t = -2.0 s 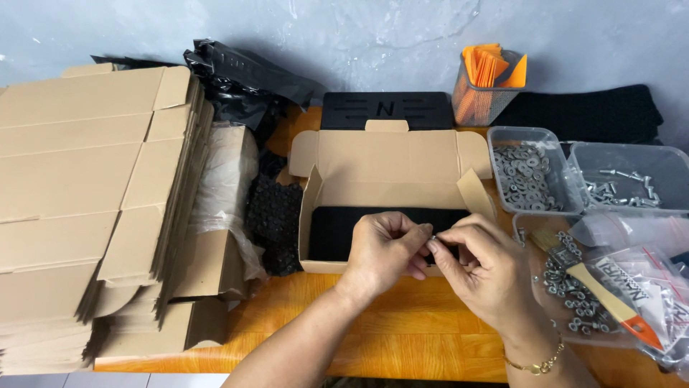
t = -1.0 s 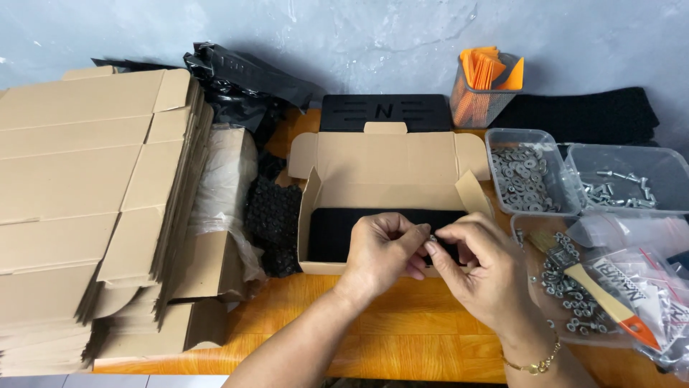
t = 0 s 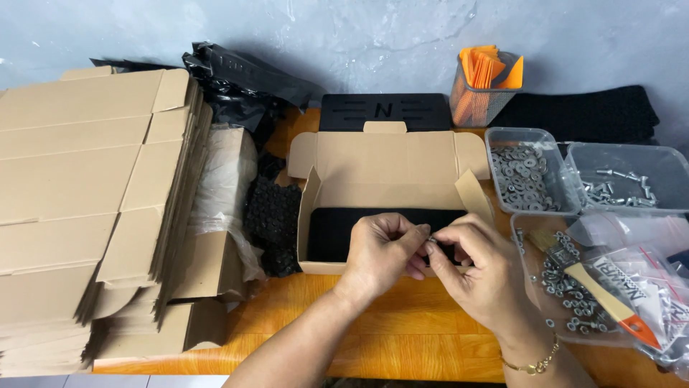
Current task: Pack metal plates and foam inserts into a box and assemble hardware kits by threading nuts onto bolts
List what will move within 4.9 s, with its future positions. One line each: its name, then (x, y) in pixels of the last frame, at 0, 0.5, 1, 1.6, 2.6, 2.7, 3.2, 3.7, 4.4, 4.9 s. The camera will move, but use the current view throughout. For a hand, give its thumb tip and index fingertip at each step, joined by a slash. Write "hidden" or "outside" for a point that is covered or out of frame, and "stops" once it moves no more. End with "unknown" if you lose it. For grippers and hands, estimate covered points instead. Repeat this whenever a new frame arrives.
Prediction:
silver bolt with nut and washer: (431, 240) (431, 241) (429, 240) (446, 232) (444, 241) (444, 241) stops
left hand: (430, 225)/(424, 246) (429, 225)/(423, 248) (429, 224)/(424, 246) (432, 228)/(437, 233) (438, 234)/(441, 248) (438, 234)/(440, 247) (437, 231)/(440, 249) (435, 231)/(435, 252) stops
right hand: (431, 245)/(435, 241) (432, 245)/(433, 238) (432, 244)/(434, 239) (455, 243)/(454, 229) (454, 243)/(450, 234) (453, 243)/(446, 234) (445, 243)/(446, 232) (444, 244)/(444, 232) (441, 245)/(442, 235) (445, 245)/(439, 237)

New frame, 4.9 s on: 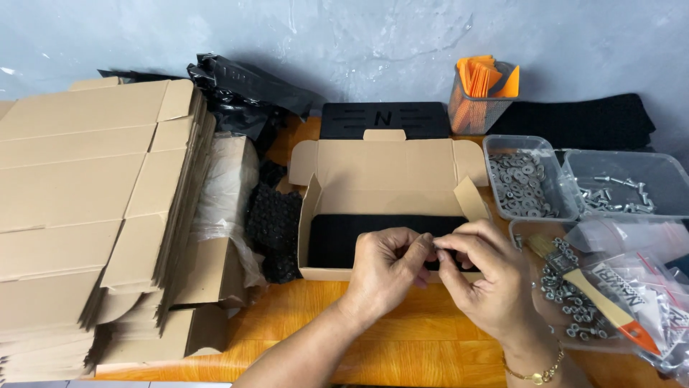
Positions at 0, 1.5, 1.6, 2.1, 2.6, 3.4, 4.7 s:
left hand: (431, 235)/(432, 260) (429, 237)/(430, 262) (430, 237)/(431, 261) (430, 237)/(431, 261) (431, 237)/(432, 261) (430, 235)/(431, 256) (360, 237)/(372, 232)
right hand: (442, 250)/(437, 242) (439, 251)/(438, 243) (435, 249)/(442, 246) (438, 252)/(437, 243) (440, 251)/(441, 247) (436, 253)/(441, 240) (397, 241)/(393, 224)

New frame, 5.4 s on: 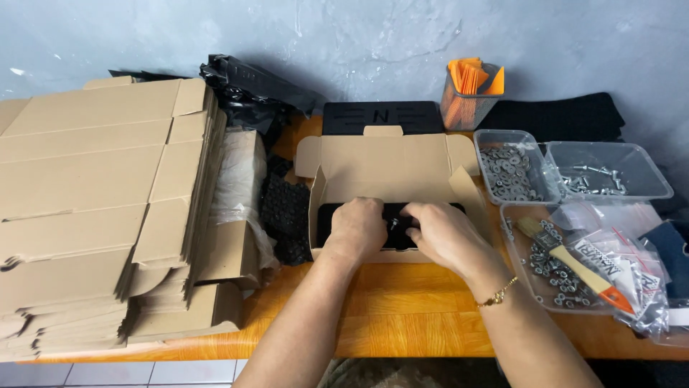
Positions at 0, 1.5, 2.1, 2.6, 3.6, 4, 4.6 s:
left hand: (370, 221)/(377, 220) (382, 225)/(378, 220) (386, 224)/(378, 212) (391, 195)/(385, 191) (397, 203)/(390, 199) stops
right hand: (406, 228)/(404, 221) (414, 213)/(415, 210) (431, 212)/(429, 209) (573, 206)/(565, 209) (603, 216)/(584, 220) (576, 215)/(580, 217) (580, 213)/(572, 220)

